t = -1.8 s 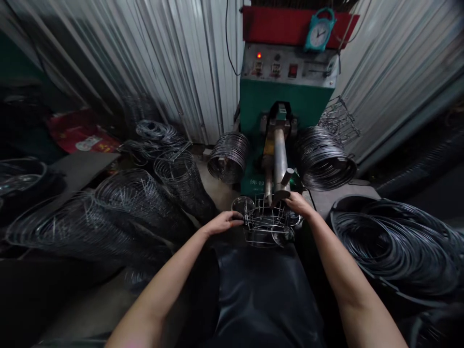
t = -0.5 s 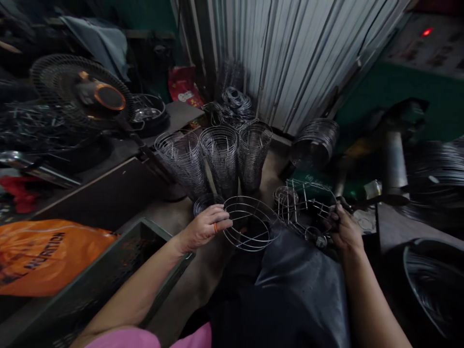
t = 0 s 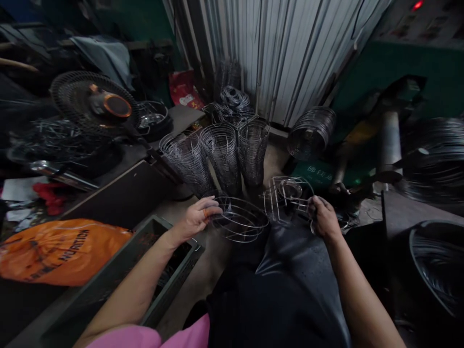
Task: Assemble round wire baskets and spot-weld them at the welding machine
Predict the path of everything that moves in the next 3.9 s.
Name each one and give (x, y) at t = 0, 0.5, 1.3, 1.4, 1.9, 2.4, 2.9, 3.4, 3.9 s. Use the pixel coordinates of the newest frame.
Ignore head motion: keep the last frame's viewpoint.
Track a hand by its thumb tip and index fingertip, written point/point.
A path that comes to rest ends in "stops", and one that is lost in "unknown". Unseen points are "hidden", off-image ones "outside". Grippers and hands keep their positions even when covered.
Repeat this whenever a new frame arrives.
round wire basket: (239, 219) (247, 237) (274, 237) (277, 236) (257, 219) (214, 198) (215, 204) hidden hidden
round wire grid jig: (306, 204) (310, 215) (314, 231) (315, 231) (318, 230) (307, 225) (300, 225) (301, 241) (319, 270)
left hand: (212, 217)/(226, 215) (222, 236)/(238, 231) (263, 226)/(272, 229) (267, 222)/(277, 225) (239, 199)/(250, 197) (214, 203)/(215, 204) (224, 215)/(222, 213) (269, 211)/(274, 203) (313, 242)/(306, 228)

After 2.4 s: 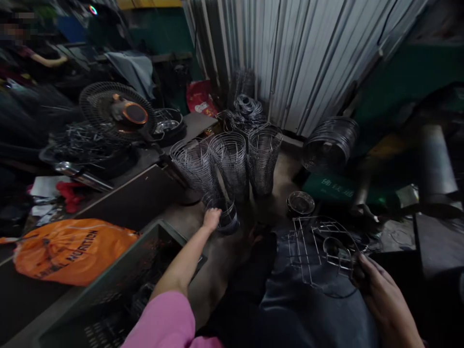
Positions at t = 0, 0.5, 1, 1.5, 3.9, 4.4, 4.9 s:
round wire grid jig: (324, 255) (315, 253) (316, 273) (338, 315) (332, 295) stops
large wire ring: hidden hidden hidden hidden outside outside (358, 315)
smaller wire ring: hidden hidden hidden hidden hidden (330, 164) (347, 296)
left hand: (219, 214)/(221, 215) (230, 226)/(228, 224) (278, 233)/(284, 222) (331, 278)/(321, 255) (326, 186)/(326, 176) (332, 187)/(330, 185) (290, 218)/(292, 212)
right hand: (357, 254)/(355, 260) (346, 253)/(343, 256) (378, 293)/(365, 300) outside outside outside (424, 322)/(404, 308)

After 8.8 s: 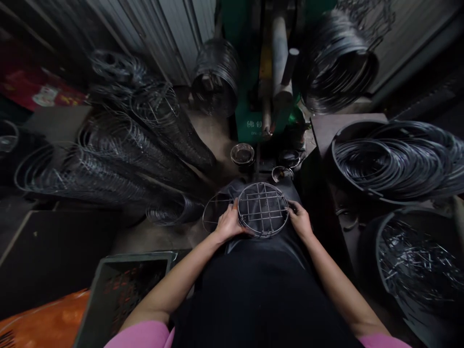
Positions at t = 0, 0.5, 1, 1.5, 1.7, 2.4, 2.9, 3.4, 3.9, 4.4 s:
wire base ring with crossbars: (218, 213) (218, 213) (218, 213) (218, 213) (218, 213) (218, 213) (205, 177) (253, 185) (261, 203) (262, 205)
right hand: (286, 206)/(284, 201) (288, 206)/(286, 195) (289, 204)/(285, 201) (287, 205)/(285, 196) (286, 206)/(282, 197) (284, 207)/(282, 197) (298, 197)/(292, 193) unknown

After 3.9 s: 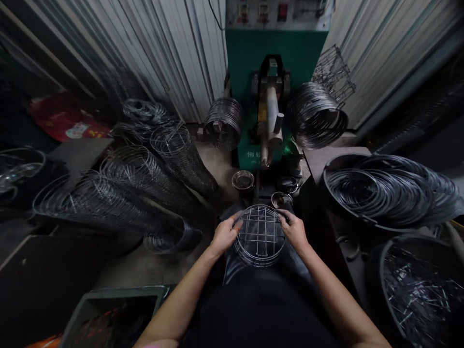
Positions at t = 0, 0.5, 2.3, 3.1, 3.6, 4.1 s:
round wire grid jig: (259, 237) (261, 237) (261, 238) (261, 250) (266, 251) (269, 247)
wire base ring with crossbars: (260, 230) (261, 232) (260, 233) (256, 243) (259, 246) (261, 243)
left hand: (242, 221)/(242, 212) (242, 223)/(242, 213) (248, 212)/(242, 198) (269, 226)/(269, 216) (266, 235)/(270, 220) (269, 234)/(269, 219)
right hand: (279, 215)/(274, 211) (280, 214)/(275, 212) (288, 234)/(284, 236) (424, 329)/(426, 331) (423, 303)/(436, 308) unknown

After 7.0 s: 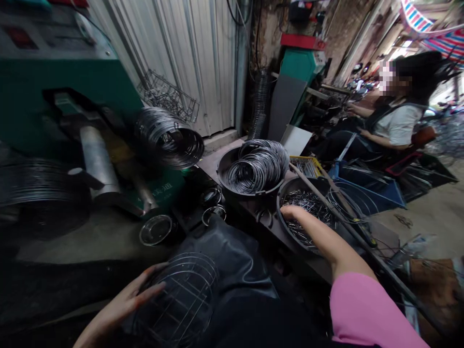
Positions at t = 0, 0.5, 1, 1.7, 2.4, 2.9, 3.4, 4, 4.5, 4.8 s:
round wire grid jig: (180, 300) (178, 298) (177, 305) (176, 307) (167, 309) (141, 275) (161, 245) (165, 244) (158, 239) (153, 234)
wire base ring with crossbars: (178, 298) (176, 298) (175, 303) (174, 306) (166, 304) (136, 263) (155, 236) (160, 234) (152, 230) (147, 225)
handful of short wire pieces: hidden (290, 222) (287, 214) (260, 213) (228, 226) (231, 219) (181, 234) (175, 244) (171, 238) (167, 232)
left hand: (164, 281)/(168, 267) (159, 295)/(166, 269) (160, 295)/(163, 272) (161, 294)/(160, 280) (151, 297)/(149, 281) (132, 291)/(106, 270) (164, 259)/(146, 238) (162, 260)/(147, 238) (159, 252)/(143, 230) (154, 245)/(138, 225)

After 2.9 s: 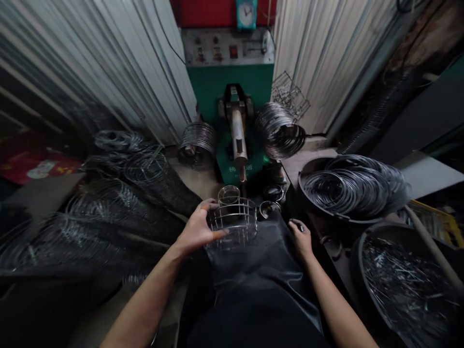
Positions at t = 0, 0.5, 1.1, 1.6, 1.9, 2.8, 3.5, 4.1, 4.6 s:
round wire grid jig: (233, 224) (247, 212) (250, 213) (246, 207) (243, 201) (239, 196) (239, 188) (239, 190) hidden
wire base ring with crossbars: (233, 215) (247, 203) (249, 204) (245, 198) (242, 193) (238, 188) (238, 181) (239, 182) hidden
handful of short wire pieces: (298, 226) (263, 213) (256, 218) (254, 212) (252, 205) (250, 193) (272, 206) (284, 225) (290, 236)
left hand: (227, 230)/(219, 208) (244, 223)/(241, 201) (242, 223)/(240, 202) (242, 216)/(239, 195) (240, 209)/(237, 189) (241, 196)/(236, 180) (241, 187)/(233, 172) (241, 186)/(234, 172) unknown
right hand: (289, 224)/(289, 223) (261, 223)/(259, 214) (250, 223)/(245, 220) (250, 213)/(245, 213) (248, 207)/(243, 207) (245, 193)/(242, 193) (268, 207)/(267, 203) (282, 216)/(284, 217) (279, 232)/(279, 231)

